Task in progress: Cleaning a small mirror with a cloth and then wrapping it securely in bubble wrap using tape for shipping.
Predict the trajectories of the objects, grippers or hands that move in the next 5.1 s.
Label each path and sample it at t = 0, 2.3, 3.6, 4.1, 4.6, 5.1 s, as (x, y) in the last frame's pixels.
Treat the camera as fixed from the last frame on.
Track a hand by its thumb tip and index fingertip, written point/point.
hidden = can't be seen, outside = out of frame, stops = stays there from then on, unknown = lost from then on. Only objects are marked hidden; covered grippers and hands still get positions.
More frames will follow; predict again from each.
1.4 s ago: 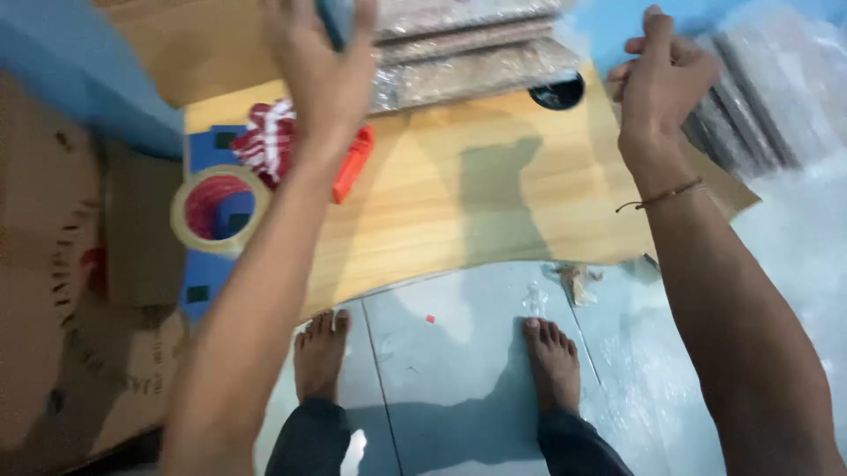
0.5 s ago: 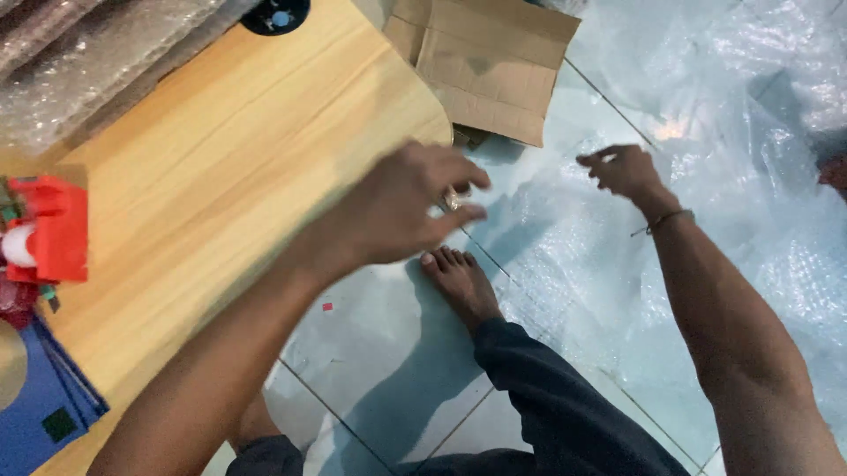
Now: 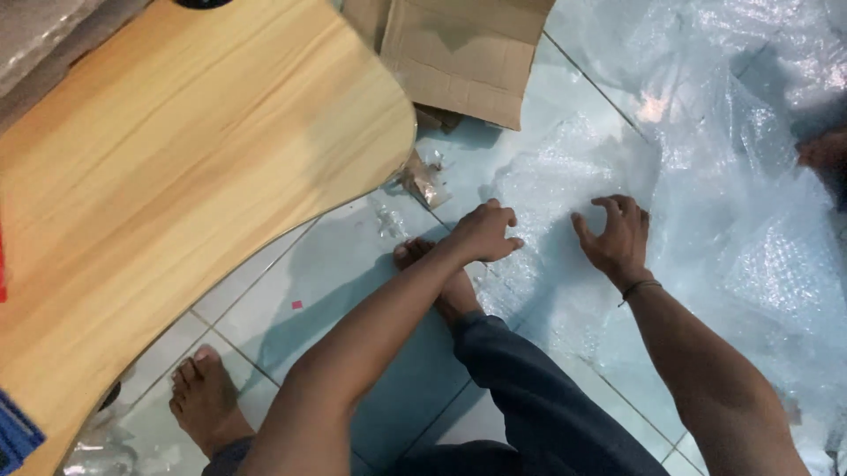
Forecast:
bubble wrap sheet: (562, 218) (135, 196) outside outside outside outside
right hand: (573, 216)/(595, 204) (208, 62)/(219, 59) (223, 204)/(164, 171) (221, 212)/(176, 167) (233, 220)/(189, 183) (250, 211)/(211, 176)

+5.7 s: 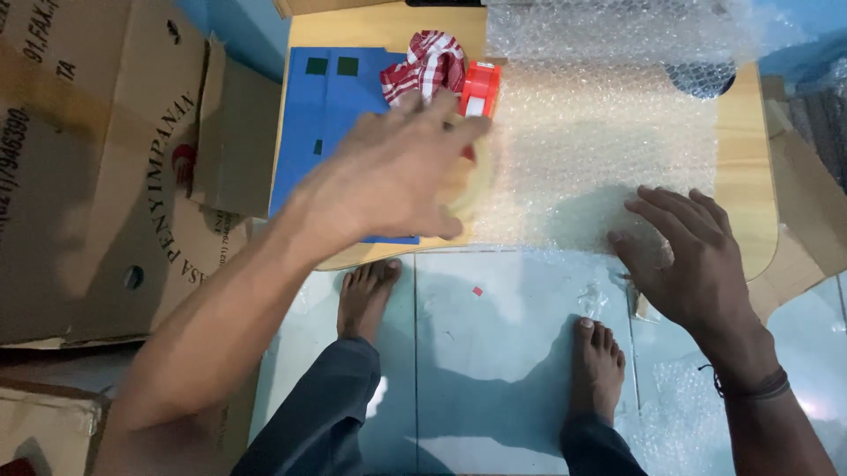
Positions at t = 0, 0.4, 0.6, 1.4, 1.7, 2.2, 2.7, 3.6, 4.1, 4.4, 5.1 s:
roll of clear packing tape: (463, 178) (477, 178) (460, 181) (446, 166) stops
small blue-backed mirror: (333, 126) (333, 126) (333, 126) (333, 126) (335, 138) (324, 99) (533, 83) (676, 183) (649, 174) (644, 176) (638, 180)
left hand: (442, 225)/(478, 123) (475, 233)/(506, 134) (453, 237)/(486, 137) (397, 216)/(344, 106) (385, 209)/(338, 111) (334, 166)/(288, 64) (443, 219)/(447, 45) (556, 117)/(588, 136) (552, 218)/(523, 121) (539, 214)/(520, 122) (545, 220)/(514, 148)
right hand: (617, 243)/(631, 204) (619, 240)/(632, 202) (616, 238)/(634, 194) (608, 229)/(625, 183) (607, 228)/(626, 183) (629, 233)/(648, 191) (699, 220)/(731, 173) (792, 201)/(770, 212) (683, 265)/(721, 225) (681, 266)/(714, 236) (685, 270)/(726, 247)

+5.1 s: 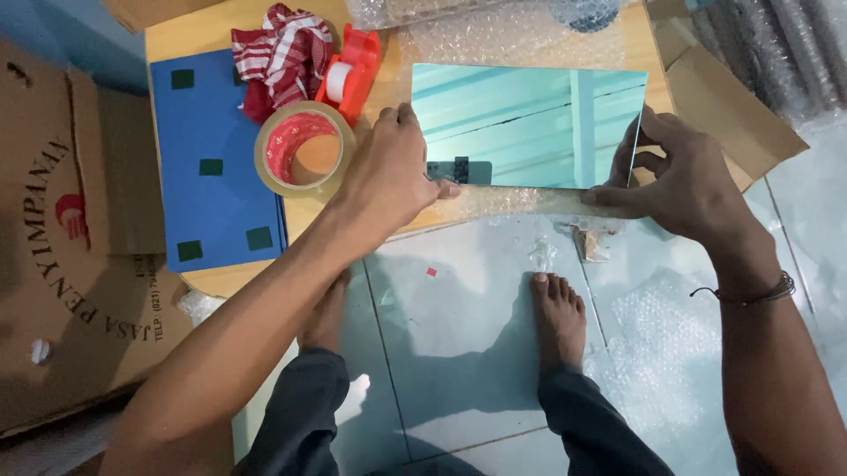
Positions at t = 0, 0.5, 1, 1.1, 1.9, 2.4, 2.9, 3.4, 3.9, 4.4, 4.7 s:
small blue-backed mirror: (528, 127) (517, 141) (515, 139) (514, 137) (520, 150) stops
red and white checked cloth: (282, 58) (282, 58) (282, 58) (282, 58) (299, 48) (365, 0) (507, 105) (494, 100) (469, 76) (426, 159) (430, 152)
left hand: (457, 187)/(409, 122) (446, 204)/(425, 155) (449, 190)/(402, 121) (447, 189)/(409, 133) (287, 74)/(282, 20) outside (483, 105)/(501, 72) (469, 95)/(483, 65) (445, 64)/(460, 32) (491, 211)/(456, 140) (480, 211)/(462, 133)
right hand: (596, 203)/(625, 172) (595, 210)/(623, 187) (587, 208)/(605, 140) (584, 212)/(596, 158) (596, 190)/(645, 205) (595, 230)/(625, 141) (594, 232)/(622, 169) (597, 229)/(617, 164) (594, 228)/(617, 156) (594, 233)/(627, 110) (594, 236)/(625, 100)

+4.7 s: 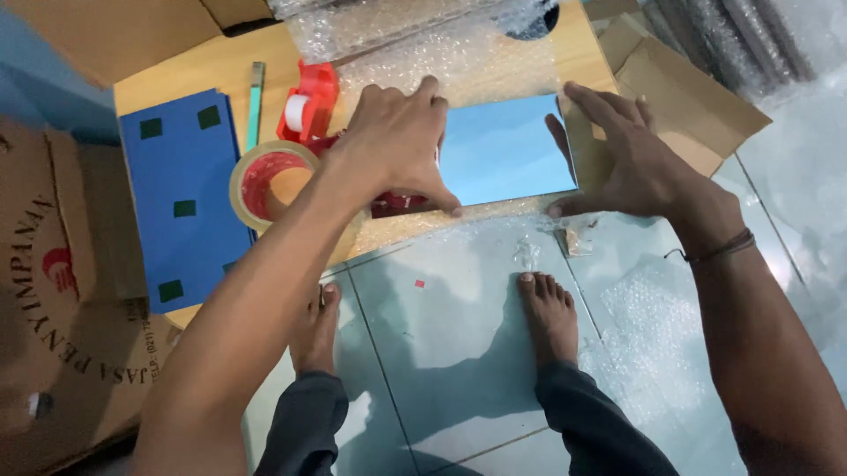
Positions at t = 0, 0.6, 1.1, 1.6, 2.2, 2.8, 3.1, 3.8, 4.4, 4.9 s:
red and white checked cloth: (394, 165) (406, 163) (405, 163) (421, 116) (447, 127) (512, 128) (547, 154) (536, 125) (458, 164) (411, 181)
left hand: (450, 215)/(422, 143) (439, 215)/(419, 133) (442, 212)/(421, 130) (434, 129)/(429, 65) (451, 169)/(464, 140) (505, 152)/(522, 154) (518, 170)/(539, 182) (511, 136)/(540, 151) (444, 184)/(455, 187) (384, 199)/(400, 207)
right hand: (565, 224)/(572, 92) (572, 225)/(571, 93) (574, 223)/(569, 94) (574, 220)/(577, 90) (560, 216)/(567, 121) stops

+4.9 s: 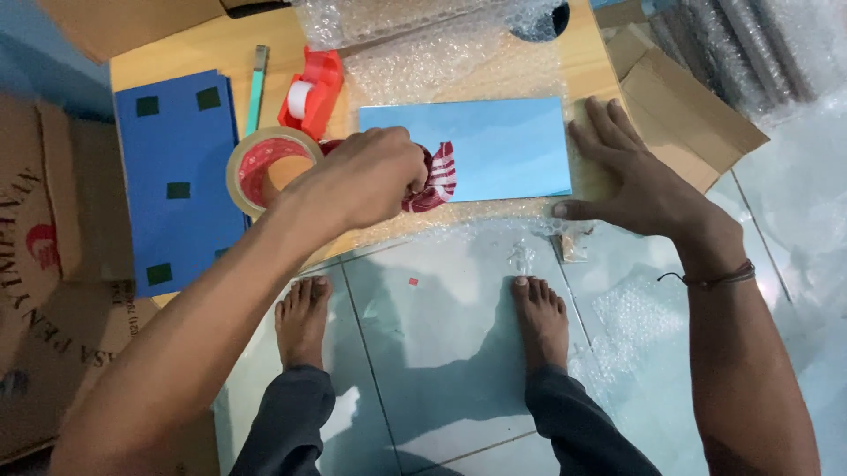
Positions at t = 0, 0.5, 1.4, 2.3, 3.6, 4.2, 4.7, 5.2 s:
red and white checked cloth: (417, 175) (442, 153) (517, 103) (400, 162) (556, 135) (469, 216) (424, 162) (503, 156)
left hand: (389, 190)/(404, 200) (416, 162)/(418, 173) (528, 110)/(528, 120) (391, 184)/(389, 192) (565, 103)/(564, 96) (522, 166)/(491, 177) (450, 101)/(423, 130) (531, 102)/(514, 111)

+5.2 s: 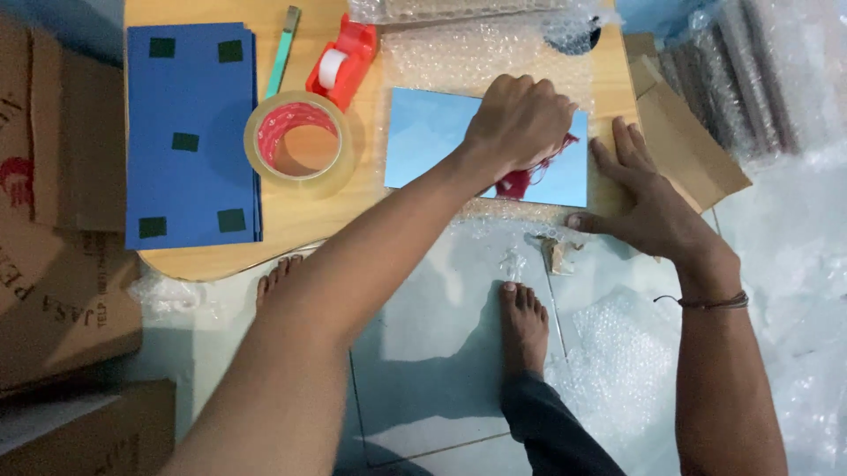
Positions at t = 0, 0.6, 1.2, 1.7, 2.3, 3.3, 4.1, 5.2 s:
red and white checked cloth: (527, 165) (540, 197) (462, 205) (455, 150) (457, 167) (456, 146) (447, 133) (521, 162)
left hand: (565, 117)/(546, 122) (574, 162)/(552, 168) (483, 164)/(472, 165) (482, 92)/(461, 110) (487, 111)/(464, 137) (475, 99)/(450, 110) (477, 165)/(461, 140) (524, 212)/(513, 174)
right hand: (574, 232)/(593, 147) (574, 227)/(584, 148) (567, 221)/(585, 141) (564, 223)/(582, 143) (562, 229)/(585, 145) (566, 225)/(579, 145) (566, 212)/(643, 125) (508, 355)/(527, 341)

